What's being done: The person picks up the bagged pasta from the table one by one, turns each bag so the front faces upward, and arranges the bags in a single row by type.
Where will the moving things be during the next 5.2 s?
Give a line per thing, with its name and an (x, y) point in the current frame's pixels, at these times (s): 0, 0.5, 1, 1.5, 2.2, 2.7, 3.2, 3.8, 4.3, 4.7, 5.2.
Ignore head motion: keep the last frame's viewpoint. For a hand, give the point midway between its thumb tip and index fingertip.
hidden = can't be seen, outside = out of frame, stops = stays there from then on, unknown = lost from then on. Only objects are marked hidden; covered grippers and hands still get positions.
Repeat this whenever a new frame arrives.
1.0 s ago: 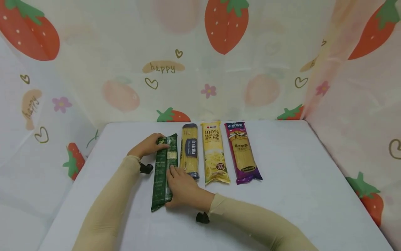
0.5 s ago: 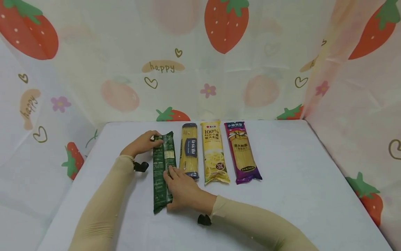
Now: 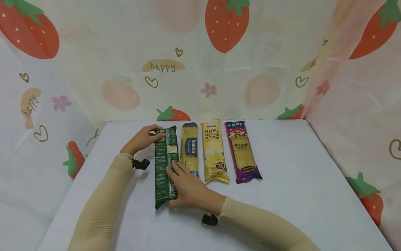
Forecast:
green pasta bag with red label: (166, 165) (174, 161) (176, 157) (179, 155) (182, 151) (180, 150) (177, 154) (169, 155) (166, 153) (164, 153) (162, 152)
left hand: (166, 132) (167, 122) (171, 127) (172, 127) (170, 126) (168, 126) stops
right hand: (167, 181) (176, 176) (179, 170) (180, 164) (187, 156) (187, 160) (184, 165) (176, 167) (170, 165) (168, 163) (166, 161)

